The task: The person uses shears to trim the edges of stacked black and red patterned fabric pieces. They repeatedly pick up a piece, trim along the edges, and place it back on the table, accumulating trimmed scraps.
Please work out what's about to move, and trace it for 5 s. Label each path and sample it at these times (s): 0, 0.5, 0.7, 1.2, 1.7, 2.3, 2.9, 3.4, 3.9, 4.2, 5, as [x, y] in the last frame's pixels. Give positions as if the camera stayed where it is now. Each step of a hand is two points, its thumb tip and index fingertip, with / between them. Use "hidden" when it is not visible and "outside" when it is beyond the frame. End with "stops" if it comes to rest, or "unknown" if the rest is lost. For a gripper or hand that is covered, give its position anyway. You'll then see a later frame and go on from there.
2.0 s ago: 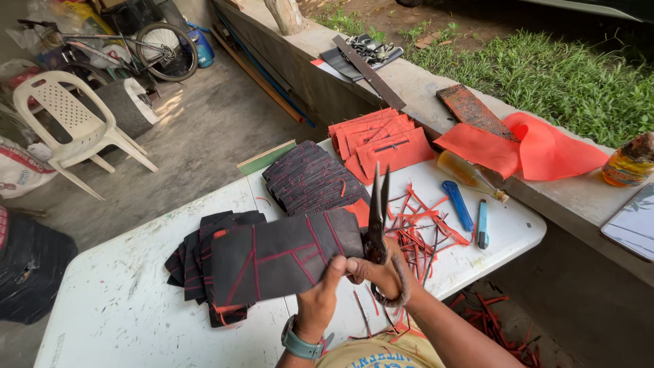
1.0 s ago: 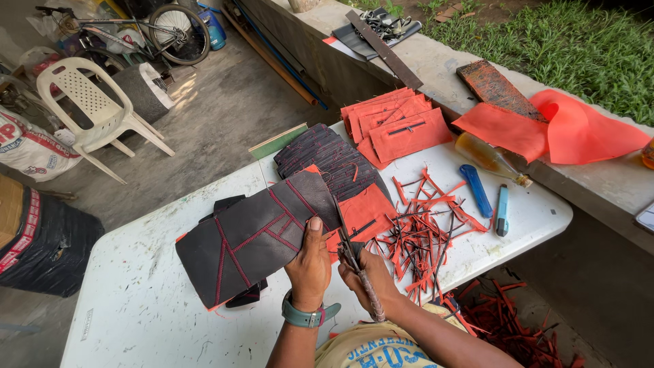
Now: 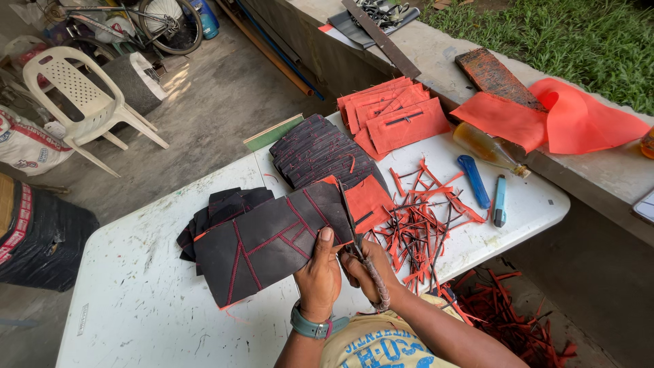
large metal shears: [359, 245] [361, 246] [361, 245] [360, 252] [353, 258] [357, 259] [359, 260] [361, 267] [366, 266] [368, 272] [365, 260]
black red-stitched fabric piece with orange backing: [273, 241] [277, 249] [275, 248] [243, 195] [253, 198] [256, 200] [278, 209] [283, 218] [295, 229] [298, 240] [323, 270]
left hand: [325, 236]/[315, 215] [329, 245]/[319, 223] [329, 245]/[320, 222] [276, 233]/[266, 201] [291, 235]/[290, 218] [294, 236]/[295, 224] [302, 238]/[304, 225] [307, 247]/[309, 234] [315, 258]/[316, 237] [296, 232]/[293, 210] [324, 262]/[326, 245]
right hand: [345, 258]/[348, 265] [348, 259]/[354, 265] [347, 257]/[356, 266] [349, 277]/[351, 268] [350, 284]/[350, 271] [352, 280]/[357, 279] [351, 280]/[357, 279] [351, 281]/[358, 283] [354, 280]/[359, 286] [350, 286]/[353, 287] [349, 277]/[344, 268]

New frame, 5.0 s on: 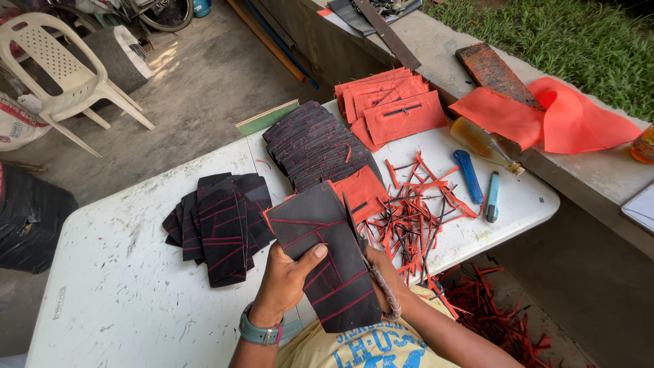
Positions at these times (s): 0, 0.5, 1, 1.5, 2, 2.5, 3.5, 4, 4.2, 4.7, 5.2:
large metal shears: [363, 248] [365, 243] [378, 221] [372, 218] [398, 213] [384, 229] [400, 200] [406, 185] [401, 189] [366, 223] [345, 238]
black red-stitched fabric piece with orange backing: [323, 257] [341, 274] [344, 302] [238, 270] [236, 225] [224, 232] stops
black red-stitched fabric piece with orange backing: [361, 198] [361, 198] [361, 198] [361, 198] [361, 198] [338, 238] [325, 220] [312, 268] [303, 247] [256, 214] [253, 220]
left hand: [324, 248]/[326, 232] [330, 259]/[333, 244] [324, 283]/[335, 251] [327, 298]/[333, 290] [299, 272]/[291, 271] [324, 255]/[305, 230] [285, 244]/[299, 233] [298, 230]/[306, 201] [353, 256]/[345, 219] [301, 205]/[287, 182] [311, 206]/[296, 183]
right hand: [346, 264]/[340, 256] [349, 257]/[343, 249] [368, 257]/[360, 254] [376, 252]/[357, 255] [384, 234]/[380, 244] [363, 246]/[362, 248] [363, 231]/[373, 220] [370, 220]/[378, 208] [359, 216]/[371, 204] [347, 242]/[353, 243] [338, 261]/[335, 245]

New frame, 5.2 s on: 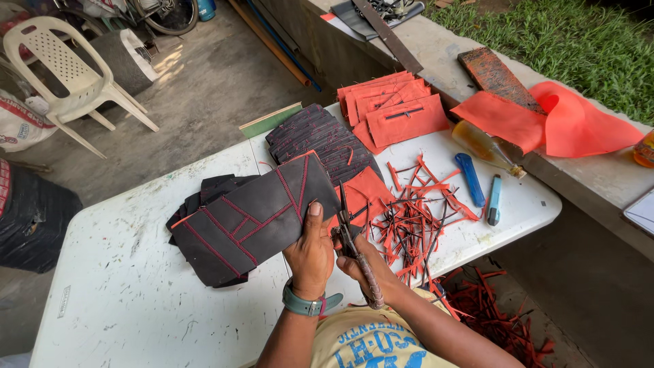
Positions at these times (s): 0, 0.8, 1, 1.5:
large metal shears: [347, 239] [353, 241] [358, 235] [362, 233]
black red-stitched fabric piece with orange backing: [255, 220] [261, 215] [278, 226] [280, 222]
left hand: [314, 207]/[299, 185] [319, 209]/[309, 188] [331, 221]/[326, 204] [328, 225]/[325, 212]
right hand: [340, 262]/[337, 246] [343, 256]/[347, 261] [346, 248]/[348, 251] [350, 247]/[352, 259]

